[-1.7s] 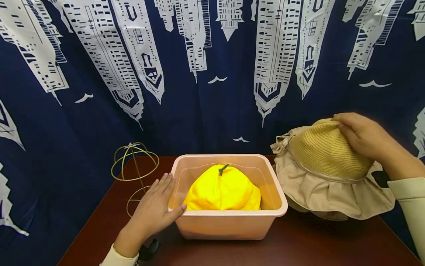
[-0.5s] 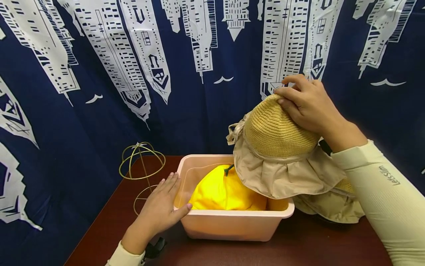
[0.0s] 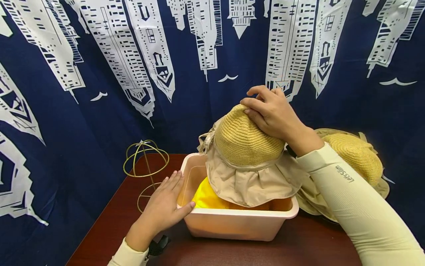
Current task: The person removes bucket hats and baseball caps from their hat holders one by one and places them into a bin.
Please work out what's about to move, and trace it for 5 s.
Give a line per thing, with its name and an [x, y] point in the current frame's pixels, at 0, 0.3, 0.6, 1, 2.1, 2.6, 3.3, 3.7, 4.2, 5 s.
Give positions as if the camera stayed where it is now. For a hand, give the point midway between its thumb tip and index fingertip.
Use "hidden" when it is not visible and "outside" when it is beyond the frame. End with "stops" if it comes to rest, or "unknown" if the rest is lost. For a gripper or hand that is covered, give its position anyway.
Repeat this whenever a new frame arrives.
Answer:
straw bucket hat with light beige brim: [251, 155] [236, 170] [229, 180] [229, 179] [223, 170] [226, 179] [226, 178] [228, 188] stops
right hand: [248, 107] [229, 132] [219, 170] [229, 185] [213, 200] [214, 166] [213, 149] [214, 174] [215, 188] [219, 178]

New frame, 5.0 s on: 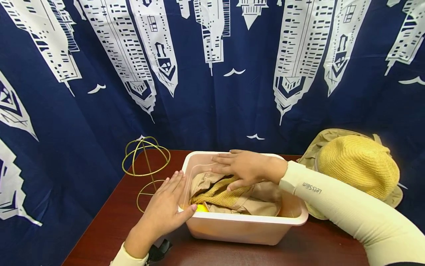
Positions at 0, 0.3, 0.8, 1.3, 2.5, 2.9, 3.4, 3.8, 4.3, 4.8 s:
straw bucket hat with khaki brim and grey band: [353, 168] [353, 168] [353, 168] [353, 168] [353, 168] [353, 168] [353, 168] [353, 181] stops
right hand: [223, 179] [240, 156] [246, 141] [239, 153] [234, 171] [260, 150] [334, 149] [347, 155] [344, 157] [345, 159]

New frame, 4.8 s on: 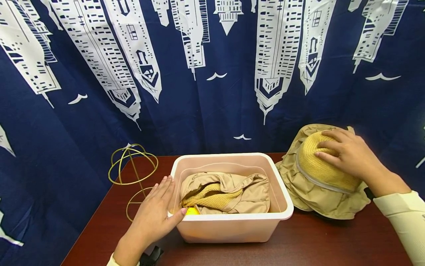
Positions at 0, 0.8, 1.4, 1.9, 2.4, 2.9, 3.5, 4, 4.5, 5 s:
straw bucket hat with khaki brim and grey band: [324, 171] [325, 171] [325, 171] [325, 171] [329, 165] [327, 149] [287, 136] [238, 136] [214, 131] [209, 149]
right hand: [322, 152] [323, 150] [325, 148] [324, 147] [331, 134] [327, 116] [291, 103] [244, 108] [223, 117] [218, 155]

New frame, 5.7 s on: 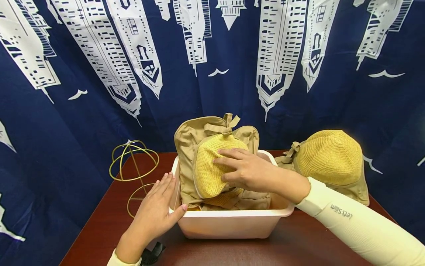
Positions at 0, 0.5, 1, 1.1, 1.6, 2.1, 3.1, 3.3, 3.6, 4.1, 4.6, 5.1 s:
straw bucket hat with khaki brim and grey band: [215, 163] [215, 166] [216, 164] [216, 164] [215, 170] [211, 175] [213, 178] [212, 178] [212, 178] [214, 182] [212, 188] [210, 186]
right hand: [230, 182] [224, 167] [210, 134] [207, 133] [213, 156] [205, 166] [211, 175] [209, 175] [204, 175] [210, 180] [206, 189] [203, 187]

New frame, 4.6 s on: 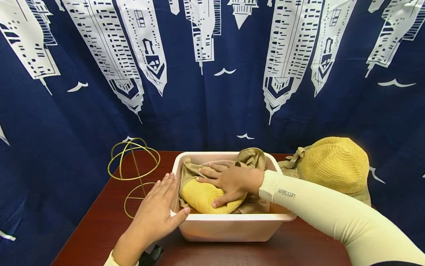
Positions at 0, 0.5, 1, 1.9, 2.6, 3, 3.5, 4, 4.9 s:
straw bucket hat with khaki brim and grey band: [215, 191] [213, 189] [210, 190] [224, 188] [222, 187] [222, 188] [222, 188] [221, 192] [216, 199]
right hand: [209, 192] [206, 190] [204, 193] [221, 163] [249, 145] [240, 166] [238, 164] [201, 178] [200, 195]

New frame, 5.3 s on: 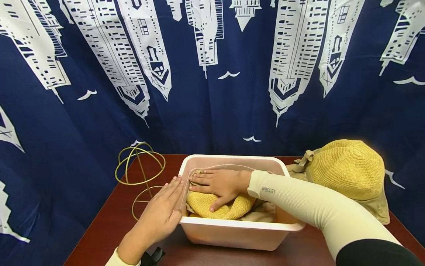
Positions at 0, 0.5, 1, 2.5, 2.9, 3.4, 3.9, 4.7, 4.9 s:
straw bucket hat with khaki brim and grey band: [222, 202] [228, 196] stops
straw bucket hat with khaki brim and bow: [343, 173] [343, 173] [343, 173] [341, 186] [341, 186] [340, 183] [341, 183] [342, 182] [345, 182]
left hand: [185, 194] [191, 194] [192, 197] stops
right hand: [204, 197] [236, 160] [301, 150] [339, 164] [341, 162] [344, 159] [341, 154] [342, 149] [346, 148]

